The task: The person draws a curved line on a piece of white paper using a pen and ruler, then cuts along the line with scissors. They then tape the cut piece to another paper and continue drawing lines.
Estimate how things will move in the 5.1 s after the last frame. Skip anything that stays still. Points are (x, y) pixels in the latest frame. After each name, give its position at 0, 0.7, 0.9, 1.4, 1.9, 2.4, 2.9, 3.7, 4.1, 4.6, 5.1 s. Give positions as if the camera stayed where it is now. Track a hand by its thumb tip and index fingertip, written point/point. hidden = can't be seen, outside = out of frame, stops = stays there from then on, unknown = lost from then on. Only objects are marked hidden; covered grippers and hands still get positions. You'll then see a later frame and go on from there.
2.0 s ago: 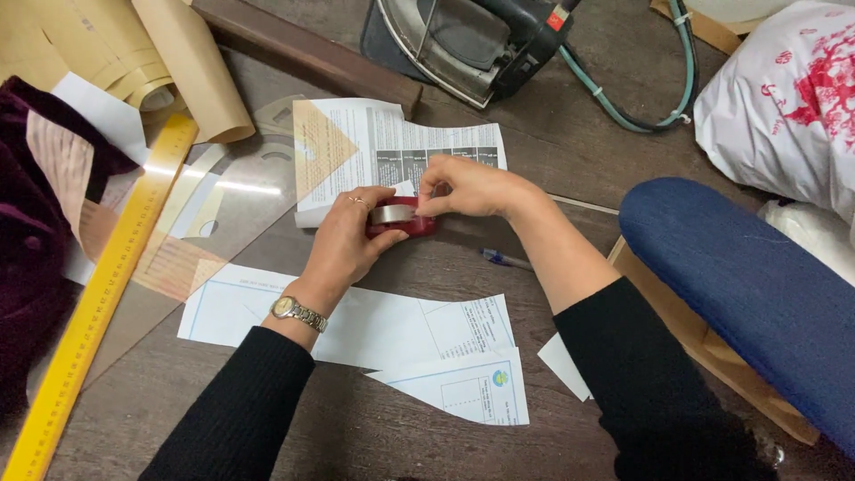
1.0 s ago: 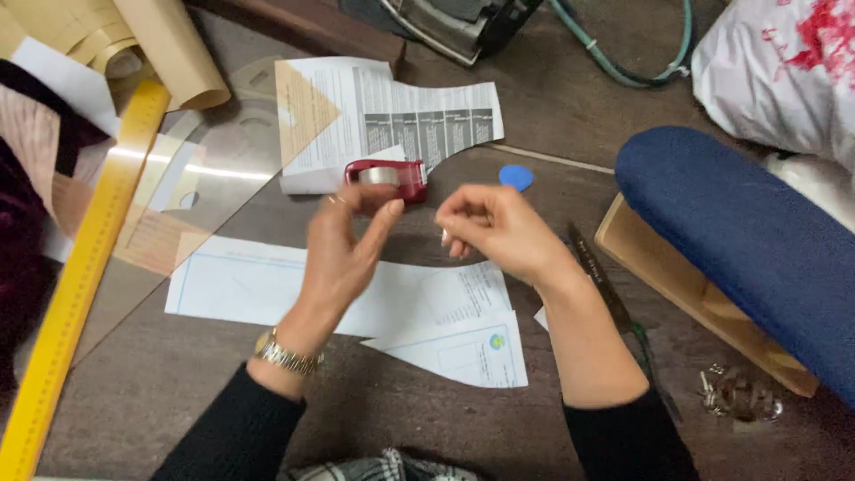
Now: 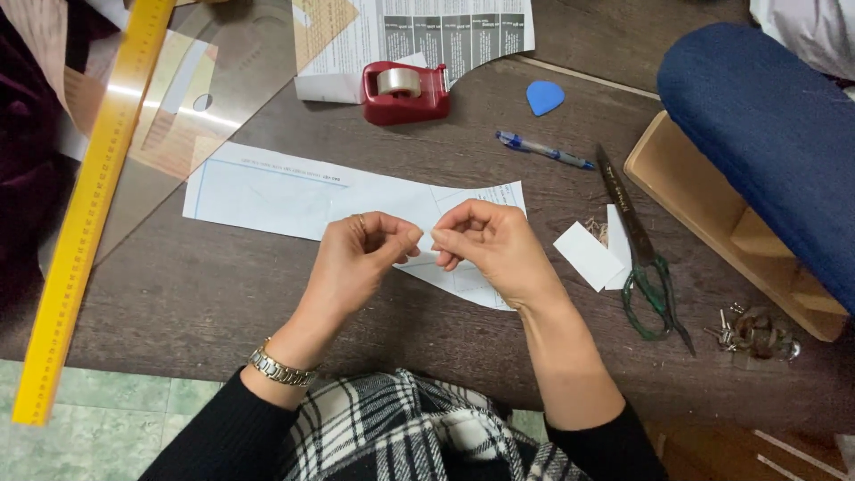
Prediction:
white paper pattern: (367, 200) (375, 211) (375, 212) (377, 210) (380, 209) (380, 208) (383, 207) (385, 216) (383, 225) (392, 217) (388, 229)
blue ballpoint pen: (545, 151) (545, 151) (545, 151) (545, 151) (545, 151) (545, 151) (545, 151) (545, 151) (546, 141) (656, 186) (594, 282)
piece of clear tape: (426, 242) (413, 255) (404, 256) (403, 253) (405, 256) (405, 255) (417, 256) hidden hidden hidden hidden
left hand: (421, 235)/(418, 236) (358, 241)/(363, 235) (366, 242)/(368, 239) (387, 250)/(372, 242) (395, 255)/(372, 241) (396, 258)/(372, 245) (407, 258)/(371, 240) (352, 217)/(356, 169) (353, 202)/(352, 182) (355, 257)/(360, 247) (335, 266)/(355, 251)
right hand: (433, 238)/(434, 228) (419, 255)/(421, 246) (414, 258)/(415, 250) (417, 257)/(413, 251) (417, 253)/(416, 253) (413, 254)/(416, 253) (432, 253)/(443, 237) (562, 200)/(564, 194) (568, 160)/(567, 142) (612, 181)/(625, 175) (577, 260)/(564, 247)

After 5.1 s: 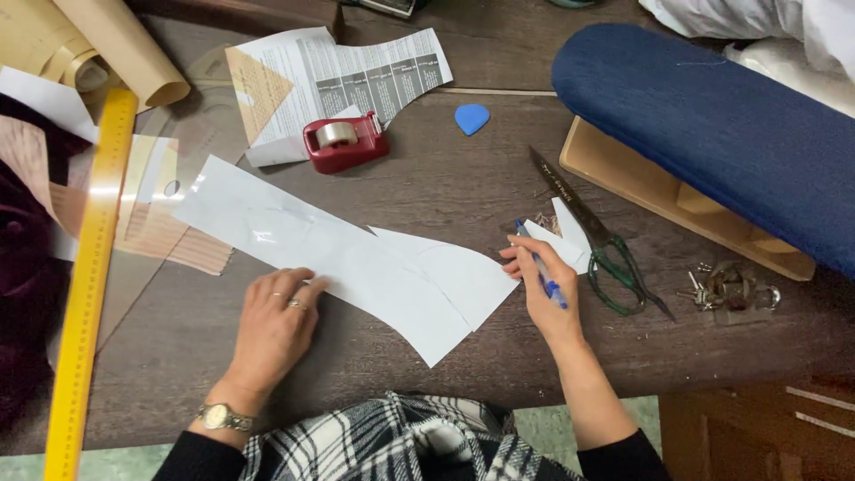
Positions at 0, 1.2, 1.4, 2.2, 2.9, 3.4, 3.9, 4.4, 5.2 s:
blue ballpoint pen: (541, 266) (490, 305) (504, 287) (503, 276) (503, 278) (517, 271) (454, 204) (427, 209) (425, 211)
long yellow ruler: (88, 281) (88, 281) (88, 281) (95, 251) (187, 369) (260, 436) (283, 425) (283, 414) (302, 422)
left hand: (310, 302)/(325, 284) (391, 287)/(391, 249) (282, 234)/(276, 209) (118, 248)/(81, 252) (251, 315)/(242, 304) (298, 361)/(291, 341) (313, 347)/(305, 341) (300, 366)/(295, 365) (321, 360)/(316, 363)
right hand: (521, 250)/(509, 241) (473, 302)/(465, 281) (486, 283)/(478, 263) (491, 269)/(483, 251) (493, 265)/(478, 253) (503, 264)/(489, 242) (429, 213)/(420, 198) (406, 219)/(399, 216) (404, 225)/(401, 219)

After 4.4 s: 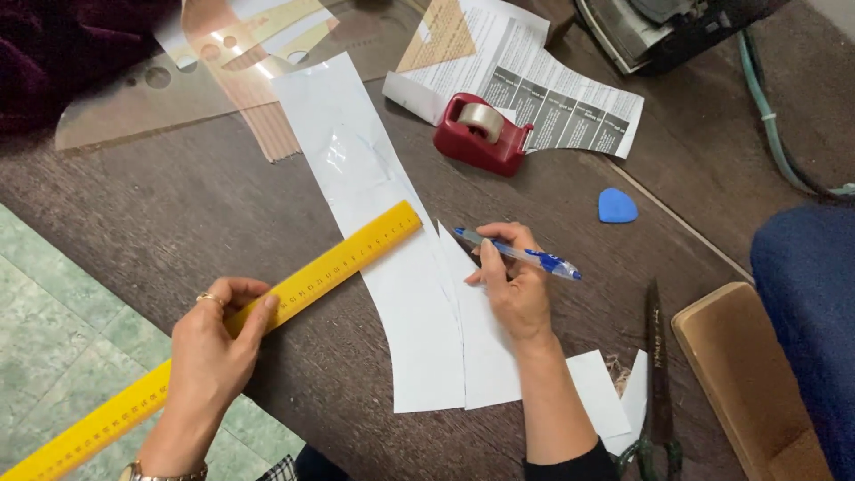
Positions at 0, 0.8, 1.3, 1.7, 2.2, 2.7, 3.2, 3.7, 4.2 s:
long yellow ruler: (207, 346) (220, 363) (215, 369) (212, 361) (216, 358) (220, 358) (223, 353) (226, 352) (231, 358)
left hand: (269, 301)/(266, 296) (294, 312)/(287, 311) (304, 309)/(292, 304) (299, 306)/(285, 301) (304, 302)/(290, 297) (305, 304)/(291, 299) (304, 303)/(288, 300) (306, 302)/(290, 299) (310, 310)/(297, 305)
right hand: (488, 245)/(481, 238) (481, 250)/(480, 241) (486, 246)/(483, 234) (483, 248)/(480, 238) (486, 247)/(481, 239) (486, 247)/(482, 239) (478, 255)/(475, 247) (481, 253)/(479, 250) (491, 254)/(487, 256)

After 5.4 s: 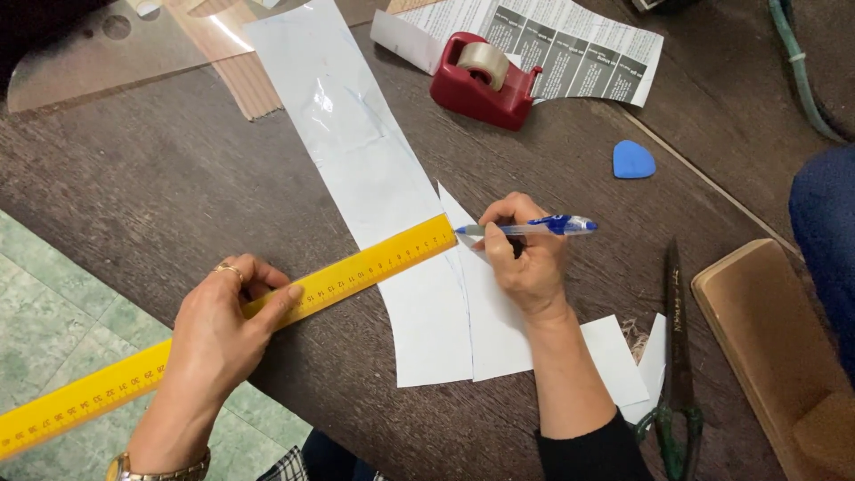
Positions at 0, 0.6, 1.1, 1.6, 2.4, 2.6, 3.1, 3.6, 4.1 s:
blue ballpoint pen: (525, 228) (534, 262) (532, 255) (538, 257) (538, 259) (542, 262) stops
long yellow ruler: (210, 342) (213, 341) (213, 346) (216, 347) (221, 345) stops
left hand: (296, 294)/(283, 292) (296, 296)/(288, 302) (303, 297)/(288, 294) (303, 302)/(289, 297) (303, 297)/(290, 304) (304, 297)/(292, 302) (306, 302)/(294, 307) (313, 308)/(297, 303) (306, 305)/(293, 313)
right hand: (489, 223)/(485, 229) (501, 254)/(500, 246) (500, 247)/(497, 239) (502, 246)/(498, 243) (505, 248)/(500, 245) (510, 250)/(503, 251) (512, 251)/(507, 251) (509, 252)/(503, 256) (508, 255)/(502, 257)

